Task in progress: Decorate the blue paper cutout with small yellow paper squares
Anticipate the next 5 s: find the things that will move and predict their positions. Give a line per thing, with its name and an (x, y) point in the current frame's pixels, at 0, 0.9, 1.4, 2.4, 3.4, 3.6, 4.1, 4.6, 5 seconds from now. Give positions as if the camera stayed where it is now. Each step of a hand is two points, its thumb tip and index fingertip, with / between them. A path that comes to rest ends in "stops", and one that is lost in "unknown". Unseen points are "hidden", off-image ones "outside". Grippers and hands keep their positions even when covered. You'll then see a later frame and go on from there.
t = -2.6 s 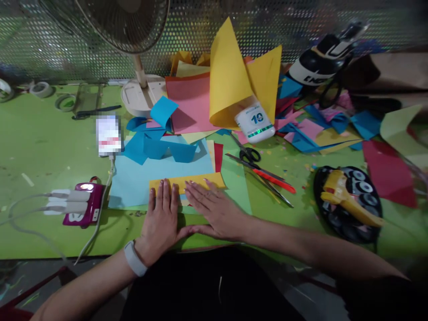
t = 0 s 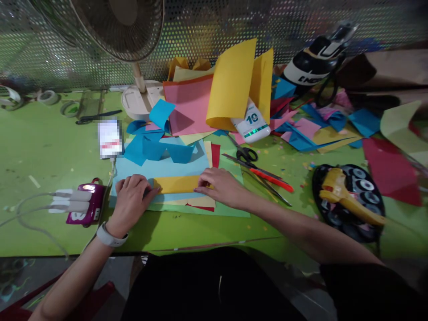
wide yellow paper strip: (179, 185) (185, 184) (184, 184) (184, 182) (191, 179) (192, 179) (190, 182) stops
left hand: (156, 188)/(150, 192) (213, 230)/(188, 184) (204, 232)/(173, 188) (202, 230)/(181, 185) (211, 188)/(194, 189) (212, 189)/(190, 200) (189, 192)/(169, 203) (153, 192)/(137, 211) (204, 217)/(205, 185)
right hand: (193, 187)/(201, 189) (193, 189)/(200, 189) (195, 188)/(201, 189) (198, 183)/(209, 187) (217, 183)/(225, 189) (216, 184)/(225, 189) (216, 184)/(226, 190) (224, 184)/(235, 191) (215, 182)/(222, 185)

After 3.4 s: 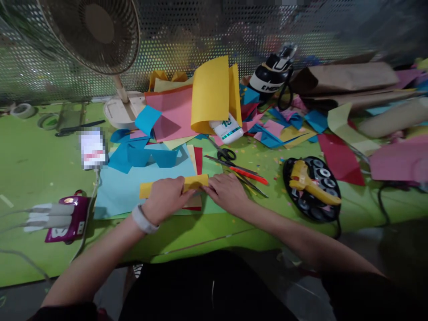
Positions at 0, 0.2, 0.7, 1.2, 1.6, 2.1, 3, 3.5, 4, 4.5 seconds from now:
wide yellow paper strip: (177, 184) (179, 183) (176, 186) (175, 187) (174, 186) (178, 185) (155, 181) stops
orange utility knife: (241, 171) (241, 171) (241, 171) (241, 171) (241, 171) (241, 166) (220, 177) (216, 176) (216, 178) (213, 180)
left hand: (195, 190)/(181, 193) (198, 190)/(178, 204) (176, 195)/(157, 209) (141, 199)/(125, 221) (192, 219)/(190, 187) (168, 198)/(166, 192) (175, 212)/(174, 183) (176, 218)/(175, 184) (183, 218)/(179, 182) (183, 219)/(180, 182)
right hand: (202, 185)/(211, 190) (201, 186)/(211, 190) (201, 186)/(211, 190) (209, 186)/(219, 191) (200, 184)/(207, 186) (234, 167)/(237, 161) (218, 178)/(212, 169) (213, 182)/(206, 169) (212, 185)/(203, 176) (209, 188)/(202, 179)

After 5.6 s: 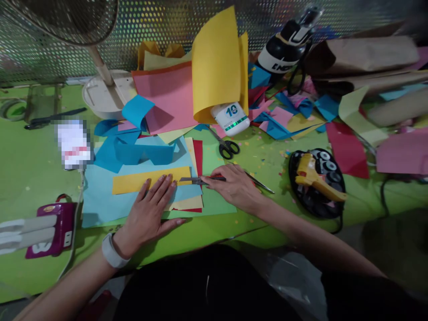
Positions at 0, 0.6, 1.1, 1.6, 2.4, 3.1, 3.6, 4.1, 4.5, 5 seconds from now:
orange utility knife: (215, 179) (215, 180) (215, 183) (215, 185) (208, 186) (207, 187) (202, 188) (205, 186) (201, 188) (197, 189)
right hand: (210, 184)/(201, 180) (210, 184)/(201, 179) (211, 186)/(202, 183) (208, 190)/(199, 186) (204, 191)/(195, 184) (203, 193)/(195, 186) (196, 195)/(190, 189) (200, 193)/(195, 188) (195, 194)/(190, 188) (190, 196)/(186, 189)

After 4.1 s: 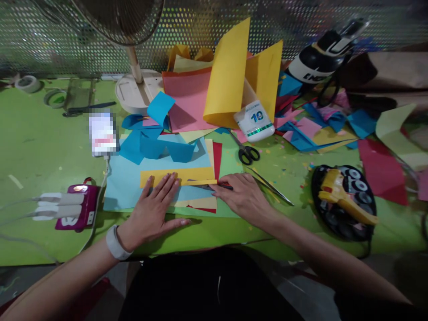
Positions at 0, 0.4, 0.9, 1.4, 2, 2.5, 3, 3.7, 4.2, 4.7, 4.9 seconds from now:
orange utility knife: (222, 185) (218, 187) (214, 188) (218, 187) (212, 189) (208, 190) (203, 189) (197, 190) (197, 190) (192, 190) (190, 191)
right hand: (216, 193)/(210, 187) (210, 192)/(205, 186) (206, 194)/(202, 187) (211, 193)/(205, 186) (207, 193)/(199, 187) (201, 194)/(195, 187) (198, 196)/(191, 187) (191, 198)/(184, 188) (190, 199)/(185, 189) (185, 199)/(181, 189) (183, 198)/(178, 189)

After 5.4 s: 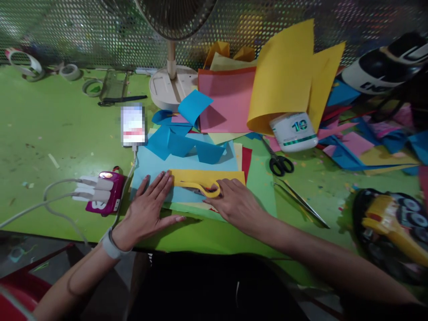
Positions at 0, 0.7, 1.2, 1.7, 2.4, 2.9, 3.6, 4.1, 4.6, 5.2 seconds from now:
thin yellow paper strip: (201, 187) (201, 187) (201, 187) (201, 187) (201, 187) (204, 183) (212, 192) (226, 182) (219, 199) (227, 202)
orange utility knife: (213, 192) (208, 192) (206, 190) (204, 190) (204, 190) (201, 194) (228, 190) (297, 173) (305, 181) (305, 181)
left hand: (182, 218)/(178, 177) (183, 220)/(177, 176) (175, 210)/(175, 175) (179, 214)/(176, 177) (180, 215)/(177, 178) (170, 203)/(172, 174) (170, 195)/(179, 188) (209, 183)/(209, 189) (207, 224)/(219, 184) (240, 199)/(228, 202)
right hand: (207, 199)/(204, 193) (202, 197)/(194, 188) (199, 197)/(193, 187) (197, 196)/(190, 187) (201, 194)/(190, 189) (195, 201)/(187, 192) (224, 199)/(221, 190) (284, 174)/(277, 164) (263, 193)/(256, 196) (260, 174)/(257, 180)

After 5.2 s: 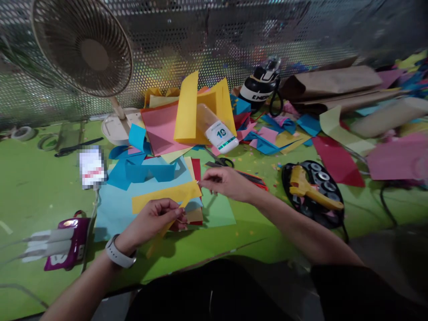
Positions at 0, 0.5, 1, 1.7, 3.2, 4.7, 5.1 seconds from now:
thin yellow paper strip: (175, 217) (163, 218) (158, 218) (158, 210) (156, 218) (154, 223) (155, 224)
black-handled scissors: (220, 160) (220, 160) (220, 160) (216, 161) (191, 201) stops
left hand: (185, 210)/(182, 216) (175, 196)/(174, 200) (171, 195)/(171, 197) (168, 191)/(169, 196) (169, 193)/(172, 192) (169, 194)/(173, 197) (170, 194)/(173, 198)
right hand: (198, 184)/(203, 189) (248, 181)/(248, 183) (222, 168)/(226, 162) (222, 170)/(225, 164) (190, 216)/(200, 210) stops

